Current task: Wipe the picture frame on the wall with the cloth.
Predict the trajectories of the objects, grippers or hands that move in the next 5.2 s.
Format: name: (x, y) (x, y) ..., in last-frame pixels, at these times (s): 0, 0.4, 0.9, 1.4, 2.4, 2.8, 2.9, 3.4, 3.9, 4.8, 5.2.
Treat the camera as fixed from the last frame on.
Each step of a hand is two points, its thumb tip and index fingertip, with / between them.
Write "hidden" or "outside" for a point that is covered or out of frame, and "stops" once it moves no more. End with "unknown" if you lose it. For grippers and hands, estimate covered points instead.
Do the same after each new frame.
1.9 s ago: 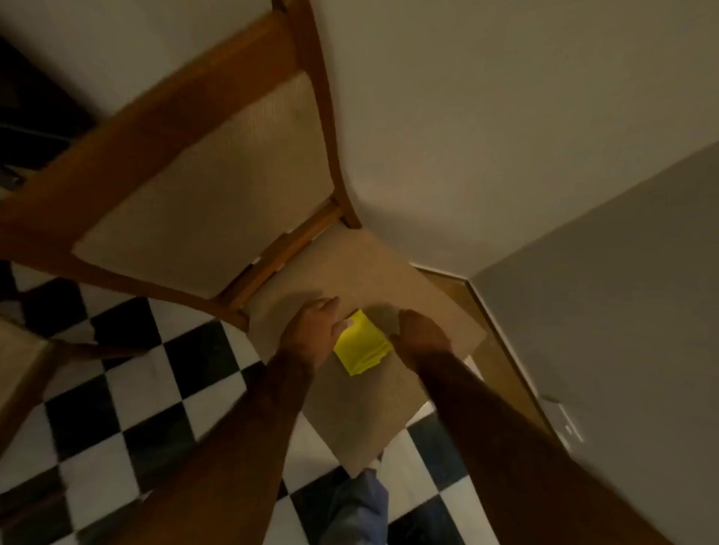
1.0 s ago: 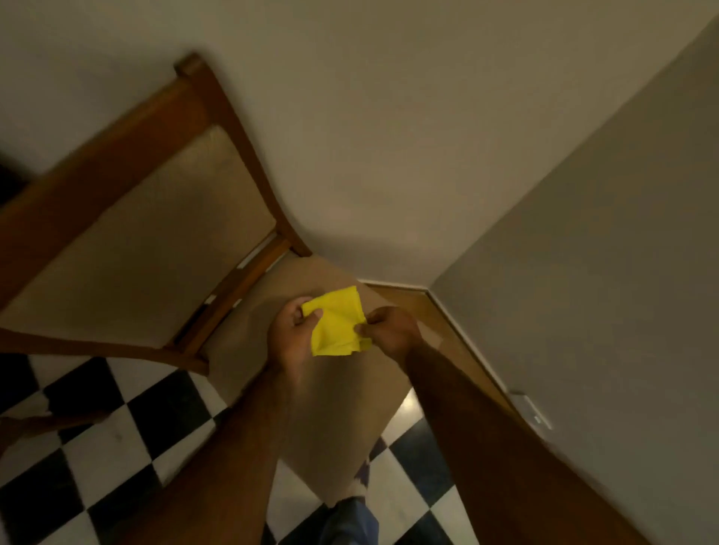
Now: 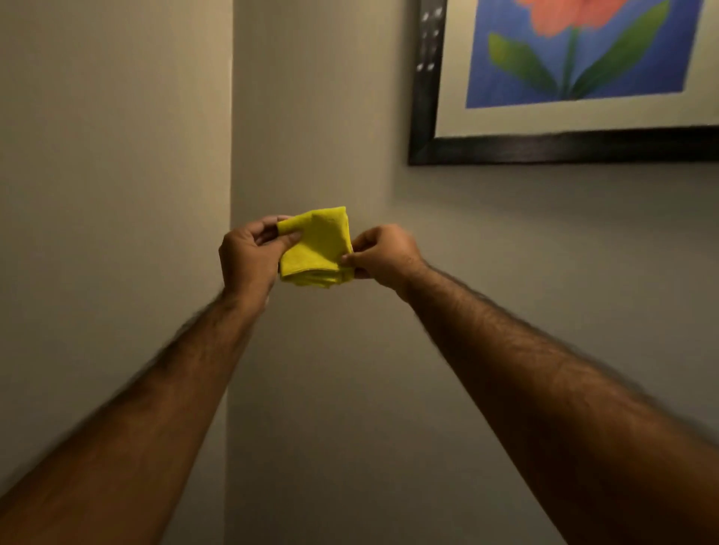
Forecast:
folded yellow cloth: (317, 246) (418, 107) outside outside outside (452, 19) (447, 69) outside (437, 113) (435, 87) (437, 23)
left hand: (304, 231)/(292, 217) (407, 84)/(401, 66) outside outside outside (482, 67)/(436, 16) (473, 116)/(434, 63) outside (463, 161)/(429, 106) (460, 136)/(423, 85) (480, 47)/(424, 24)
right hand: (343, 262)/(352, 256) (443, 128)/(454, 127) outside (679, 16)/outside (672, 29)/outside stops

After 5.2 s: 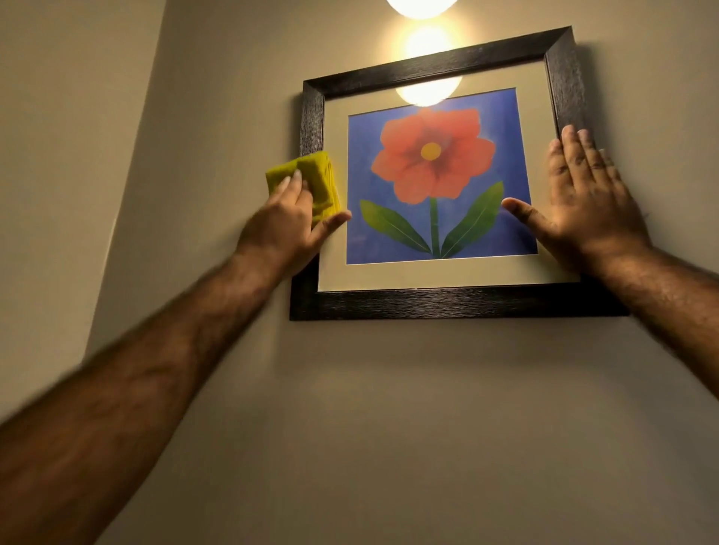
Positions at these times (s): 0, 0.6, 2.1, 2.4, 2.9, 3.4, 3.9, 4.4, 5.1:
folded yellow cloth: (304, 189) (300, 245) (295, 253) (296, 239) (296, 184) (288, 248) (292, 185) (296, 224) (291, 229)
left hand: (345, 209)/(301, 188) (332, 287)/(294, 245) (356, 284)/(308, 237) (358, 269)/(310, 219) (352, 220)/(306, 168) (342, 276)/(302, 222) (343, 216)/(302, 171) (294, 211)/(302, 199) (293, 210)/(279, 196)

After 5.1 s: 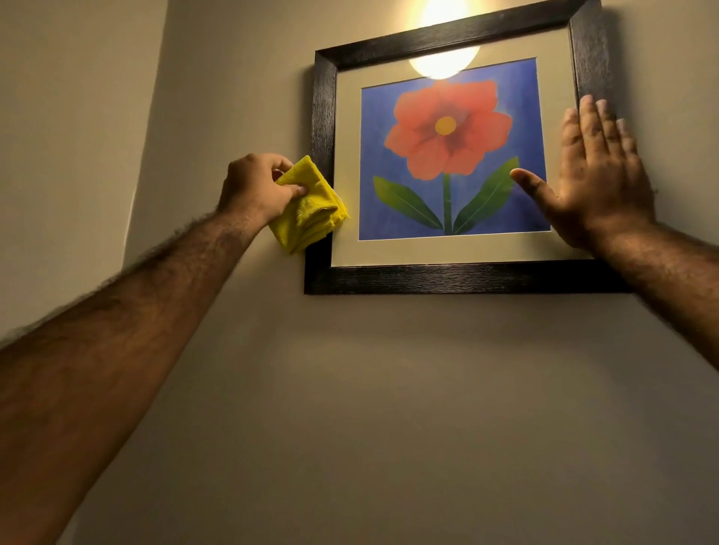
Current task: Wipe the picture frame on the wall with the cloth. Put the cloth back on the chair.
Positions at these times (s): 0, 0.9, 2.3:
folded yellow cloth: (307, 206) outside hidden
left hand: (309, 187)/(295, 173) outside unknown
right hand: (519, 167)/(579, 108) (8, 529)/(9, 528) unknown

